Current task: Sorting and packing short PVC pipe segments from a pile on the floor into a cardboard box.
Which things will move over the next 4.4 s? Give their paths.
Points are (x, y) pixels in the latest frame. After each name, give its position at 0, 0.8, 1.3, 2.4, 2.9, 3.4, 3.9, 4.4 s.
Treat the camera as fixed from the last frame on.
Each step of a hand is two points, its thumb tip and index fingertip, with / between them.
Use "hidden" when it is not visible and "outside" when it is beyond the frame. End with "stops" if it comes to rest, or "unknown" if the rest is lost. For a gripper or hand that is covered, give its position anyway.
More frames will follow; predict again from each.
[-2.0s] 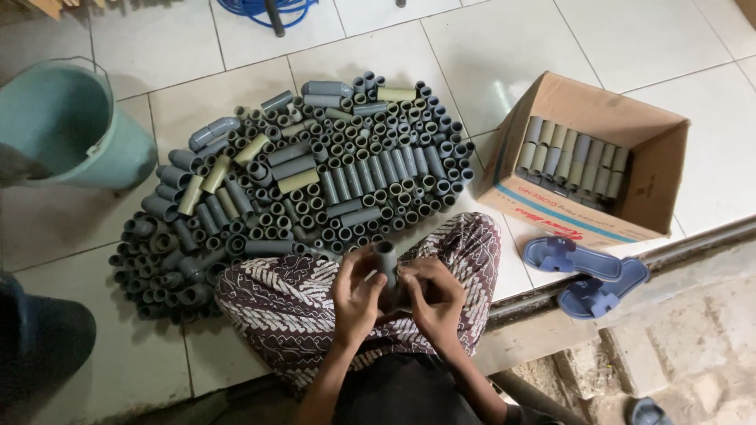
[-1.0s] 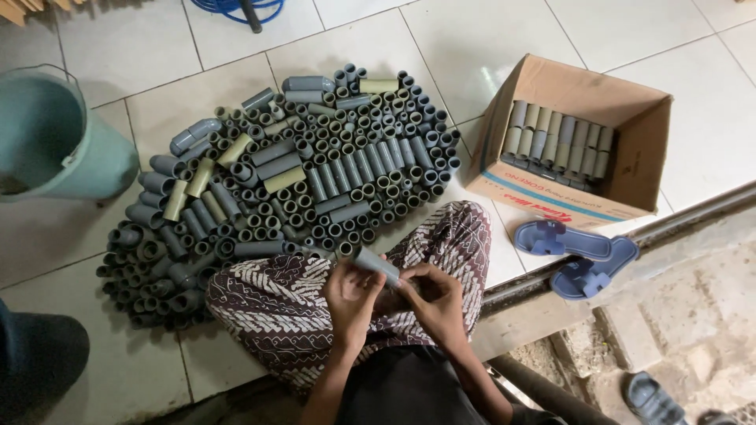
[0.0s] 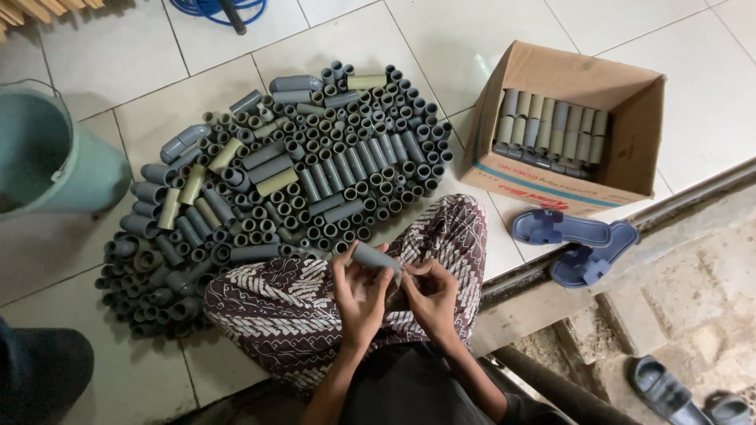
gray-green rag: (399, 295) (385, 315) (389, 314) (390, 310) (388, 311) (424, 300) (401, 297) (396, 309)
left hand: (389, 275)/(360, 247) (374, 275)/(358, 231) (374, 267)/(354, 230) (381, 264)/(359, 233) (387, 267)/(360, 231) (376, 271)/(376, 249) (388, 275)/(358, 240) (384, 270)/(362, 230)
right hand: (399, 274)/(407, 276) (385, 291)/(373, 276) (381, 289)/(373, 291) (387, 286)/(375, 283) (379, 289)/(368, 285) (425, 280)/(411, 260) (402, 286)/(388, 278) (398, 281)/(383, 280)

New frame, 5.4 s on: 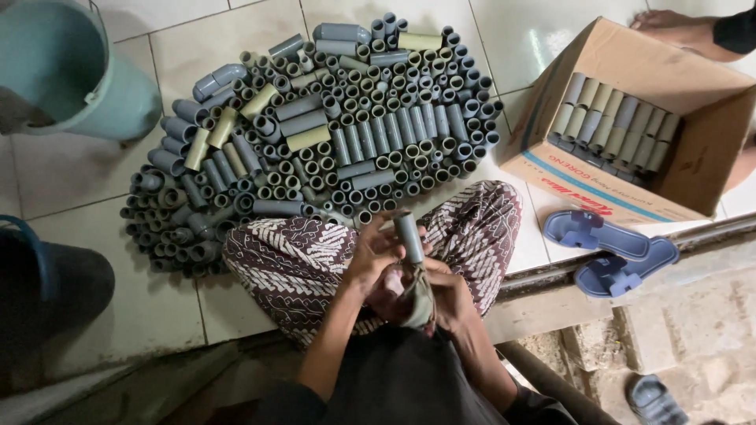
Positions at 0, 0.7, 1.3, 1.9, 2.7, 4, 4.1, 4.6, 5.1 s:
gray PVC pipe segment: (410, 237) (395, 223) (400, 241) (405, 237) (393, 245) (402, 249) (394, 242) (398, 247) (404, 237)
gray-green rag: (417, 299) (422, 285) (422, 264) (418, 265) (413, 267) (422, 262) (419, 260) (423, 260) (429, 250)
left hand: (410, 254)/(405, 211) (395, 235)/(378, 201) (401, 249)/(389, 212) (403, 248)/(395, 218) (398, 256)/(383, 228) (400, 256)/(403, 238) (393, 248)/(395, 231) (407, 263)/(402, 239) (410, 247)/(406, 226)
right hand: (420, 275)/(404, 266) (419, 272)/(411, 253) (411, 245)/(414, 245) (414, 245)/(418, 251) (401, 251)/(401, 252) (413, 241)/(412, 245) (407, 245)/(406, 250) (413, 243)/(412, 248) (418, 235)/(417, 240)

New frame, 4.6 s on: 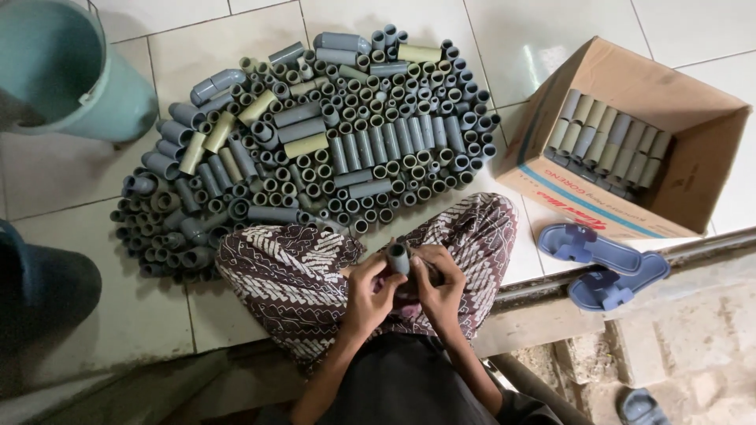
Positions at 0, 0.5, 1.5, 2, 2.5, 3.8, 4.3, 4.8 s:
gray PVC pipe segment: (398, 260) (404, 250) (514, 91) hidden hidden hidden hidden hidden
gray PVC pipe segment: hidden hidden hidden (497, 103) (544, 70) (585, 151) (515, 209) (406, 257)
gray-green rag: (423, 274) (429, 264) (489, 253) (492, 254) (502, 255) (518, 268) (514, 245) (429, 282)
left hand: (407, 276)/(402, 251) (410, 260)/(406, 239) (506, 101)/(526, 83) (491, 108)/(497, 107) (541, 72)/(552, 70) (571, 152)/(596, 134) (508, 216)/(511, 201) (410, 258)/(411, 254)
right hand: (413, 257)/(412, 261) (419, 249)/(417, 253) (482, 234)/(476, 231) (483, 236)/(478, 233) (493, 232)/(487, 235) (513, 247)/(509, 243) (527, 230)/(529, 224) (417, 263)/(420, 264)

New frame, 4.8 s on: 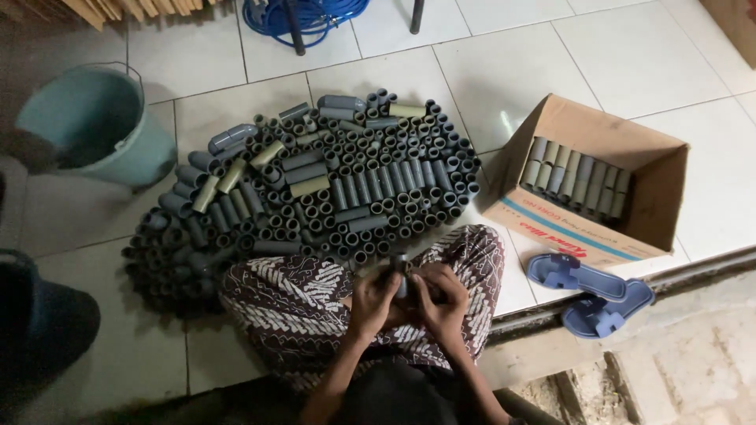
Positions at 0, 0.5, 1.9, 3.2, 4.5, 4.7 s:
gray PVC pipe segment: (400, 274) (382, 284) (370, 277) (365, 272) (360, 271) (362, 266)
gray-green rag: (422, 292) (400, 300) (385, 295) (383, 291) (377, 292) (376, 281)
left hand: (404, 273)/(405, 272) (380, 282)/(385, 278) (374, 289)/(364, 266) (367, 283)/(364, 263) (357, 280)/(356, 267) (366, 278)/(360, 262)
right hand: (410, 275)/(414, 275) (391, 282)/(394, 287) (381, 277)/(385, 282) (378, 276)/(379, 275) (372, 278)/(374, 282) (370, 272)/(373, 269)

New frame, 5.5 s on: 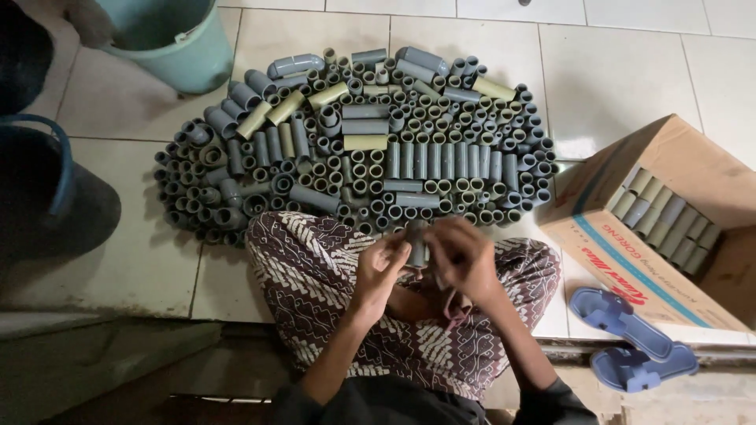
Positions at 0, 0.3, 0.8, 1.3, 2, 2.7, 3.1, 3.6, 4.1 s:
gray PVC pipe segment: (417, 244) (412, 227) (420, 224) (412, 223) (403, 220) (404, 214) (403, 221) (409, 217) (412, 227)
gray-green rag: (442, 269) (436, 266) (441, 267) (436, 254) (432, 268) (428, 247) (428, 256) (427, 261) (433, 250)
left hand: (411, 248)/(410, 234) (401, 237)/(403, 224) (417, 246)/(416, 230) (404, 237)/(416, 233) (392, 231)/(403, 221) (386, 226)/(405, 216) (390, 228)/(402, 215) (402, 238)/(405, 227) (403, 238)/(414, 228)
right hand: (426, 242)/(424, 238) (419, 243)/(418, 241) (425, 243)/(422, 240) (425, 221)/(425, 218) (414, 252)/(411, 253) (410, 233)/(409, 236) (412, 238)/(409, 235) (415, 241)/(410, 240) (424, 225)/(422, 224)

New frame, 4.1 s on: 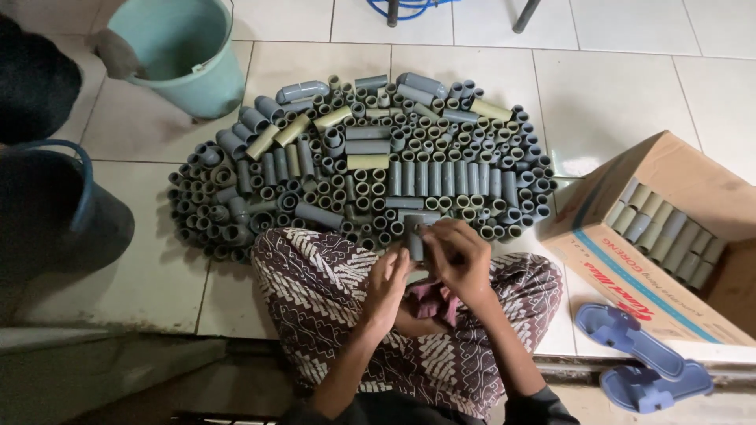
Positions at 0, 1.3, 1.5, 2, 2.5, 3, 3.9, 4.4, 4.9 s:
gray PVC pipe segment: (415, 238) (411, 227) (408, 234) (401, 243) (403, 237) (412, 226) (419, 235) (415, 233) (431, 240)
gray-green rag: (435, 260) (426, 271) (420, 261) (417, 267) (422, 271) (415, 282) (404, 304) (409, 301) (418, 307)
left hand: (405, 248)/(417, 240) (409, 248)/(416, 237) (402, 247)/(413, 244) (399, 255)/(406, 234) (412, 245)/(393, 216) (418, 244)/(400, 206) (423, 260)/(410, 235) (428, 254)/(407, 221) (432, 259)/(417, 219)
right hand: (425, 236)/(424, 235) (412, 246)/(414, 247) (421, 228)/(421, 229) (430, 240)/(429, 241) (428, 244)/(425, 252) (414, 258)/(408, 255) (408, 274)/(400, 265) (414, 267)/(408, 255) (434, 279)/(426, 271)

